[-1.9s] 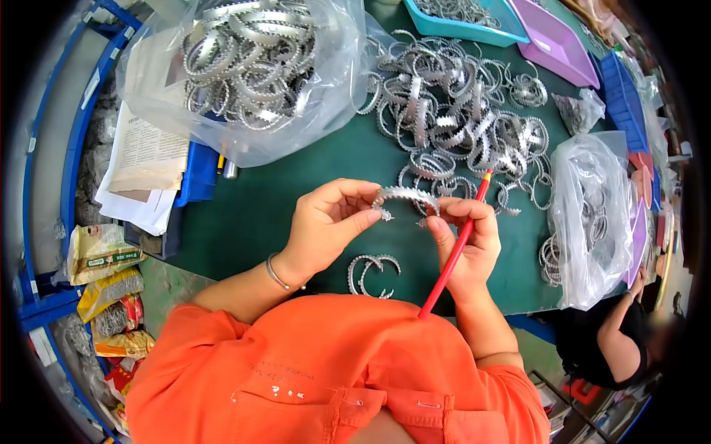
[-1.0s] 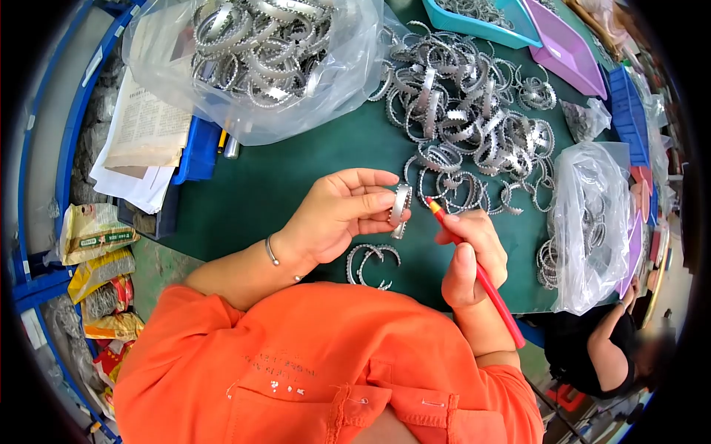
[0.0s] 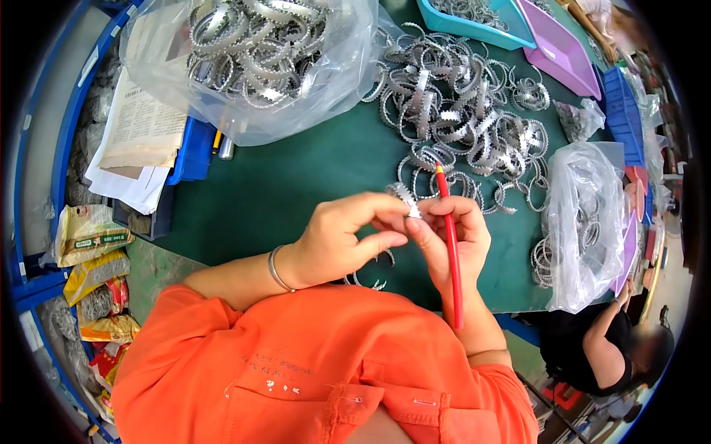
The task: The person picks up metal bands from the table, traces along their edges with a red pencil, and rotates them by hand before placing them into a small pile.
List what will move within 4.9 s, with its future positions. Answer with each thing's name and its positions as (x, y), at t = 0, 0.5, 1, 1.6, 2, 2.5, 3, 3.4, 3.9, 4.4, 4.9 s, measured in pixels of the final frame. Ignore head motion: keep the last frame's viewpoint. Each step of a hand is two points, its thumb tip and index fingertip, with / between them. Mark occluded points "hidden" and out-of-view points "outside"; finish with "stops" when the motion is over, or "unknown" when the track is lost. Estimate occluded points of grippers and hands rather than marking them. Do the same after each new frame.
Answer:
red pencil: (451, 244) (479, 227) (476, 239) (481, 259) (554, 342) hidden hidden hidden (482, 240) (462, 252) (463, 251)
serrated silver metal band: (404, 202) (412, 214) (408, 219) (404, 231) (380, 242) stops
serrated silver metal band: (433, 155) (433, 155) (433, 155) (433, 155) (433, 155) (432, 161) (435, 154) (422, 173) (409, 184) (413, 217) (412, 226)
left hand: (397, 240)/(405, 217) (372, 188)/(393, 196) (369, 188)/(388, 202) (374, 220)/(389, 208) (361, 233)/(372, 232) (407, 176)/(419, 152) (403, 161)/(402, 150) (388, 175)/(391, 174) (375, 185)/(380, 186) (392, 224)/(400, 204) (391, 224)/(398, 208)
right hand: (411, 224)/(431, 207) (454, 210)/(462, 197) (447, 219)/(459, 206) (438, 254)/(477, 233) (587, 275)/(571, 265) unknown

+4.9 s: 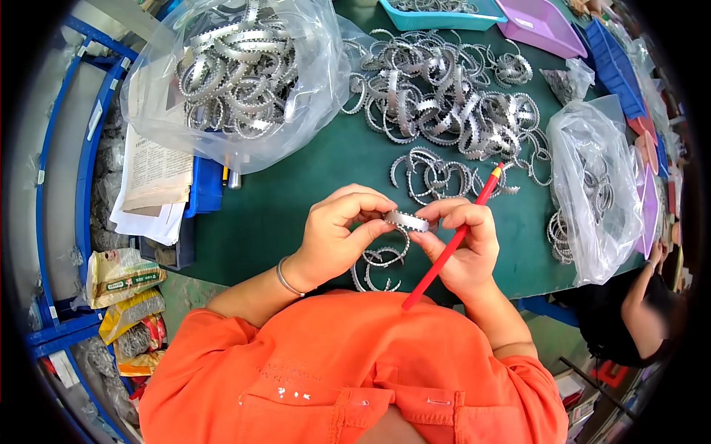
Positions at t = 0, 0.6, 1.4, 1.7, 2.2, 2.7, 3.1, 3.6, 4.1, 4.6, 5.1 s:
red pencil: (455, 236) (457, 241) (458, 244) (472, 237) (459, 235) (459, 231) (442, 239) (464, 229) (469, 234) (464, 236) (465, 243)
serrated silver metal band: (407, 221) (403, 226) (408, 230) (407, 225) (399, 212) (399, 208) (388, 205) (403, 214) (402, 209) (405, 208) (408, 214)
left hand: (385, 223)/(388, 206) (382, 236)/(386, 219) (380, 233)/(386, 215) (371, 211)/(385, 214) (358, 199)/(376, 209) (360, 197)/(375, 197) (385, 234)/(382, 228) (364, 194)/(382, 188) (361, 196)/(378, 196) (364, 201)/(379, 195) (368, 208)/(387, 199)
right hand: (413, 237)/(447, 222) (417, 239)/(447, 231) (428, 232)/(448, 224) (449, 207)/(451, 207) (421, 237)/(451, 206) (422, 234)/(449, 204) (407, 231)/(428, 214) (439, 210)/(446, 204) (446, 209)/(460, 200) (422, 236)/(463, 216) (422, 244)/(462, 223)

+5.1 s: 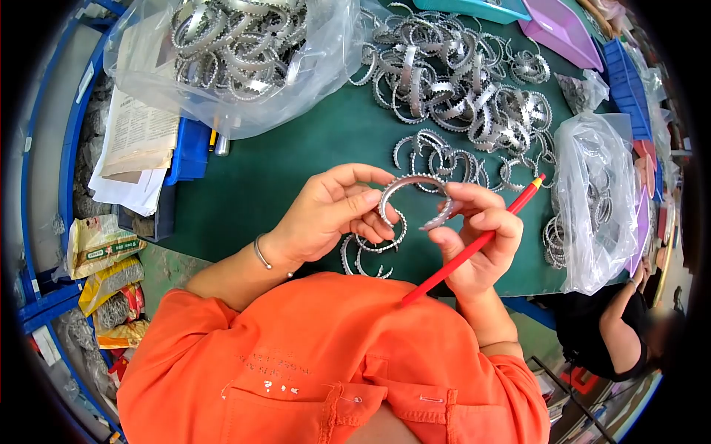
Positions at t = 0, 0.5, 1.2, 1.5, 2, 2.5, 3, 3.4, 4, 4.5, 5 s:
red pencil: (477, 241) (482, 238) (474, 240) (495, 233) (431, 134) (488, 181) (485, 177) (486, 207) (471, 230) (480, 230) (480, 228)
serrated silver metal band: (381, 231) (381, 231) (381, 231) (381, 231) (381, 231) (385, 229) (378, 254) stops
serrated silver metal band: (416, 201) (428, 200) (418, 144) outside hidden hidden hidden hidden hidden hidden hidden
serrated silver metal band: hidden hidden hidden hidden hidden (450, 158) (444, 143) (423, 170) (415, 216) (424, 208) (426, 209)
left hand: (372, 190)/(393, 182) (379, 189)/(385, 183) (396, 194)/(396, 170) (188, 6)/outside (372, 128)/(384, 112) (392, 240)/(398, 215) (372, 271)/(396, 250) (392, 189)/(391, 141) (395, 208)/(407, 183) (390, 201)/(405, 187) (386, 198)/(406, 188)
right hand: (429, 236)/(476, 218) (466, 213)/(481, 204) (453, 216)/(466, 211) (476, 206)/(493, 205) (428, 137)/(438, 128) (472, 174)/(492, 172) (464, 160)/(482, 167) (459, 181)/(484, 183) (439, 213)/(461, 209) (454, 202)/(476, 207) (456, 198)/(473, 203)

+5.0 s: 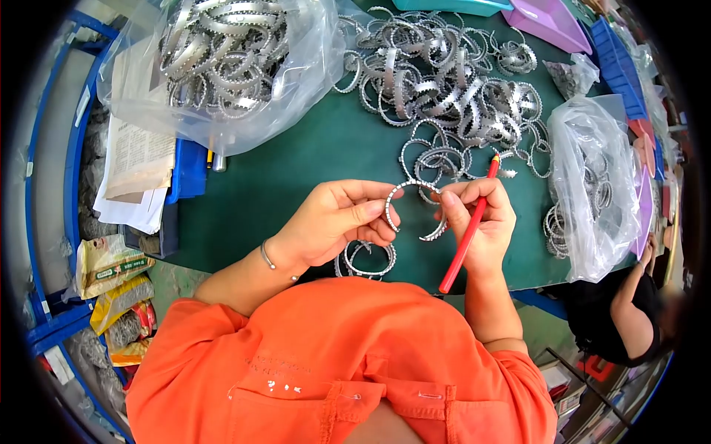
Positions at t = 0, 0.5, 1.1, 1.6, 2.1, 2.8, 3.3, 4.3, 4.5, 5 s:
red pencil: (472, 224) (448, 229) (482, 215) (477, 218) (478, 229) (481, 236) (478, 234) (478, 231) (494, 231) (452, 200)
serrated silver metal band: (417, 210) (396, 198) (415, 202) (413, 201) (414, 207) (410, 204) (408, 208) (372, 110) outside outside
left hand: (377, 202)/(397, 190) (394, 223)/(394, 212) (375, 197)/(395, 185) (373, 190)/(393, 177) (371, 190)/(395, 180) (374, 207)/(375, 166) (369, 216)/(368, 192) (347, 169)/(348, 162) (167, 12)/outside outside
right hand: (446, 196)/(463, 199) (417, 216)/(436, 210) (454, 193)/(467, 190) (447, 191)/(458, 189) (451, 199)/(465, 198) (437, 226)/(469, 219) (438, 221)/(469, 219) (446, 209)/(474, 202) (470, 203)/(494, 200) (437, 207)/(446, 196)

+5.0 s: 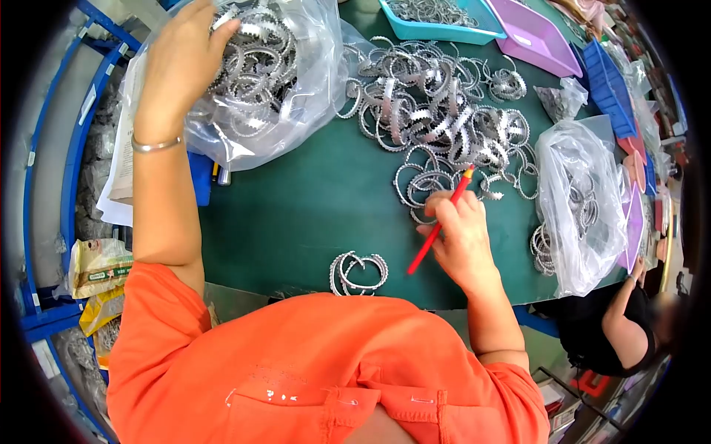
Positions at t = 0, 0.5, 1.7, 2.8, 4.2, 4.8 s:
red pencil: (441, 220) (472, 215) (470, 230) (456, 240) (469, 234) (462, 236)
serrated silver metal band: (435, 200) (451, 178) (394, 211) (400, 215) (408, 224) (401, 221)
left hand: (218, 18)/(211, 4) (329, 120)/(339, 97) (367, 199)/(376, 195) (365, 199)/(384, 199) (371, 205)/(392, 204) (366, 202)/(388, 207)
right hand: (427, 226)/(435, 215) (453, 190)/(474, 200) (450, 199)/(462, 203) (430, 215)/(451, 214) (441, 206)/(459, 209) (435, 209)/(455, 210)

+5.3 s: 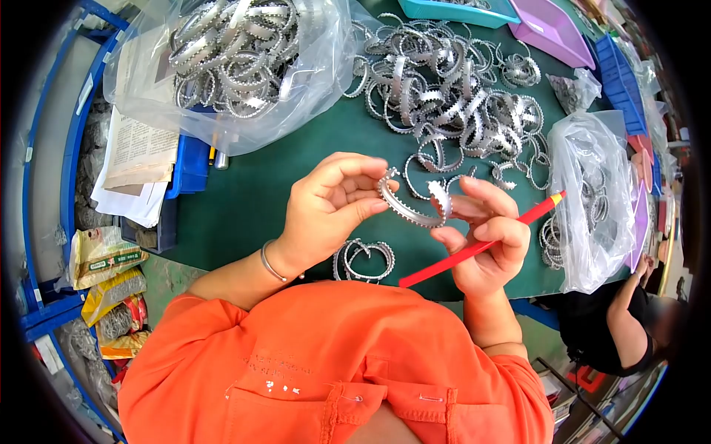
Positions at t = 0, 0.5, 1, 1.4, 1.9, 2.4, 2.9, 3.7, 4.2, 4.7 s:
red pencil: (484, 243) (483, 237) (464, 234) (465, 235) (461, 242) (453, 239) (453, 236) (482, 250) (491, 258) (497, 256)
serrated silver metal band: (414, 200) (427, 207) (436, 221) (442, 239) (436, 232) (438, 230) (435, 221) (432, 226) (435, 232) (433, 226)
left hand: (381, 201)/(382, 168) (382, 216)/(379, 190) (413, 246)/(408, 206) (415, 266)/(410, 219) (410, 258)/(402, 210) (403, 209)/(409, 213) (398, 200)/(416, 210) (396, 207)/(413, 208) stops
right hand: (435, 234)/(480, 226) (449, 218)/(484, 212) (434, 225)/(460, 194) (441, 217)/(460, 197) (443, 213)/(446, 195) (436, 208)/(435, 193) (441, 205)/(441, 180) (467, 229)/(455, 227) (477, 237)/(462, 235) (483, 229)/(469, 230)

